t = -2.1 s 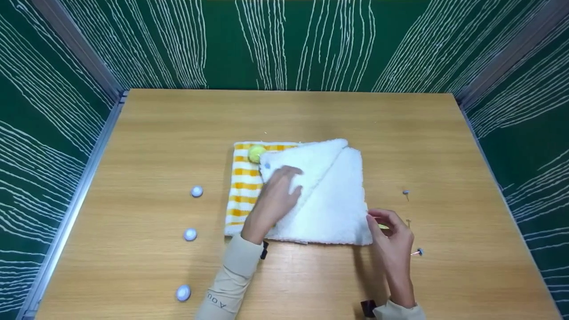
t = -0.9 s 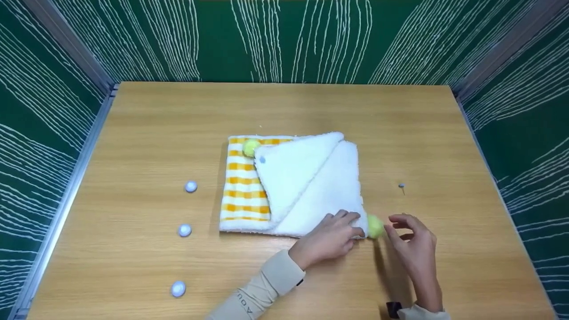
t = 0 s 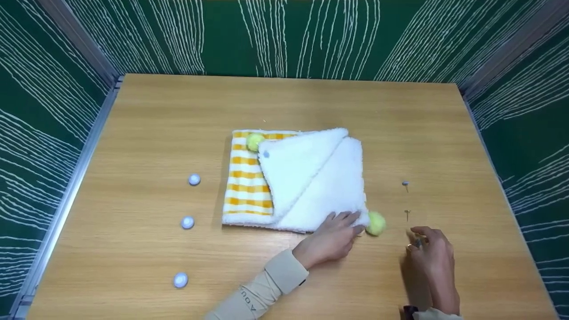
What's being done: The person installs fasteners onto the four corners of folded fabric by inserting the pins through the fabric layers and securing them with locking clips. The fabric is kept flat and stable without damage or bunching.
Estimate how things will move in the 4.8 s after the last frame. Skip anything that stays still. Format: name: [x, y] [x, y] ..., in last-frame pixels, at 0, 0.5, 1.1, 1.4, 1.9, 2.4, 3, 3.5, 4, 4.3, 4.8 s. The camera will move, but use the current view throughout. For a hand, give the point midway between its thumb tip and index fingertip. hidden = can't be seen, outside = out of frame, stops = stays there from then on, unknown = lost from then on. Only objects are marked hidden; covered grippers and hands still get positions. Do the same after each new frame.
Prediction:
pin with pale blue head: [418, 242] [412, 245] [410, 247] [410, 248] [409, 243] [402, 230] [381, 208] [359, 195] [349, 192] hidden hidden
left hand: [370, 231] [366, 234] [366, 221] [366, 216] [357, 206] [358, 199] [357, 189] [356, 184] [357, 186] [361, 189] [361, 197]
right hand: [424, 236] [422, 242] [420, 245] [418, 245] [420, 240] [414, 229] [393, 207] [371, 194] [362, 189] stops

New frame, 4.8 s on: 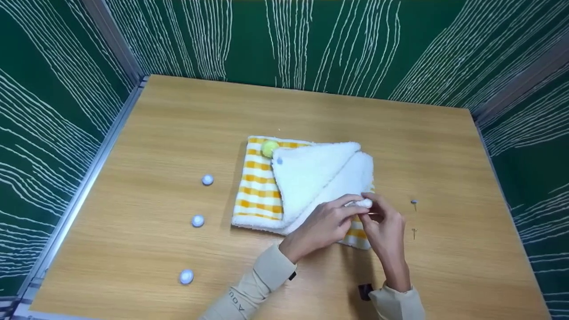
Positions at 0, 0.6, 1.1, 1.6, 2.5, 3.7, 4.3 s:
pale blue round locking clip: [186, 277] [186, 277] [186, 277] hidden hidden [197, 256] [202, 246]
left hand: [371, 211] [352, 217] [303, 225] [250, 237] [211, 264] [211, 256] [219, 245]
right hand: [373, 199] [376, 207] stops

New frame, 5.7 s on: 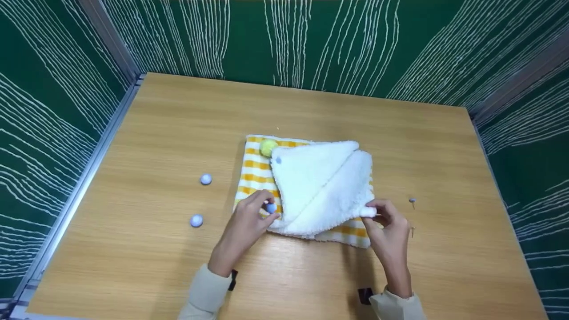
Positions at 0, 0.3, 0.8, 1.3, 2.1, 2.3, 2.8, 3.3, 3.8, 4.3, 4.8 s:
pin with pale blue head: hidden hidden hidden hidden hidden hidden hidden hidden hidden [303, 165] [288, 164]
pale blue round locking clip: [270, 208] [298, 203] [316, 203] [335, 199] [341, 201] [343, 203] [345, 208] [344, 210] hidden hidden hidden
left hand: [288, 208] [315, 205] [334, 206] [353, 202] [359, 205] [360, 207] [362, 209] [365, 214] [347, 190] [310, 160] [294, 161]

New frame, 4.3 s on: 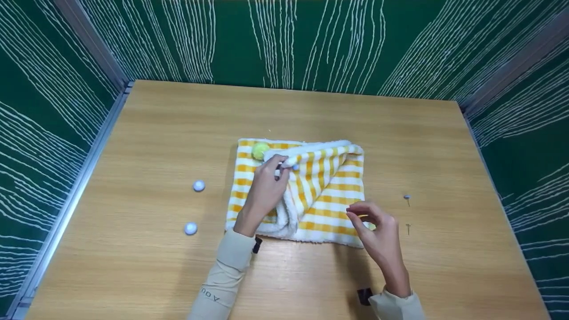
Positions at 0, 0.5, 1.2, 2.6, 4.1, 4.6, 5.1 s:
pin with pale blue head: [296, 167] [281, 166] stops
left hand: [302, 162] [286, 163] [295, 166] [376, 252] [367, 243] [362, 234] [359, 219]
right hand: [359, 210] [362, 211] [373, 209] [413, 216] [411, 227] stops

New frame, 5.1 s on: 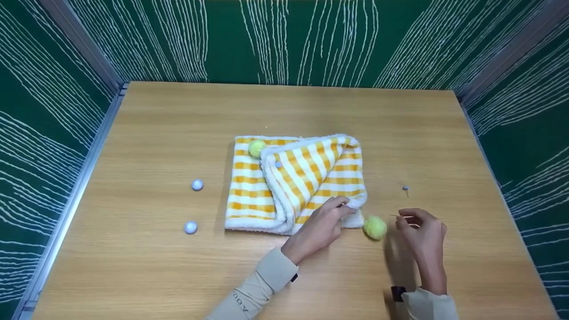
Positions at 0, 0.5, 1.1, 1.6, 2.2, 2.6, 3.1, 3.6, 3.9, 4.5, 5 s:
pin with pale blue head: [398, 216] [393, 210] [379, 201] [356, 195] [345, 192] hidden hidden hidden hidden hidden hidden
left hand: [358, 212] [355, 198] [351, 189] [349, 186] [353, 187] [354, 190] [356, 192] [356, 201] [354, 202] [338, 200] [318, 200]
right hand: [410, 214] [404, 208] [390, 200] [368, 194] [356, 192] [354, 189] [359, 186] [360, 189] stops

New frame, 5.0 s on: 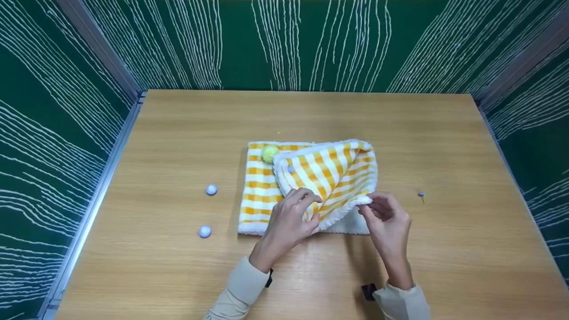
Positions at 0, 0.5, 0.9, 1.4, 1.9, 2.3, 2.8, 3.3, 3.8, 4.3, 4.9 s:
pale blue round locking clip: [204, 231] [204, 231] [204, 231] [204, 231] [205, 231] [205, 231] [206, 231] [207, 232] [205, 226] [213, 223] [230, 213]
left hand: [330, 206] [313, 204] [299, 205] [274, 208] [252, 213] [237, 219] [222, 228] [222, 230] [222, 223] [228, 220] [245, 211]

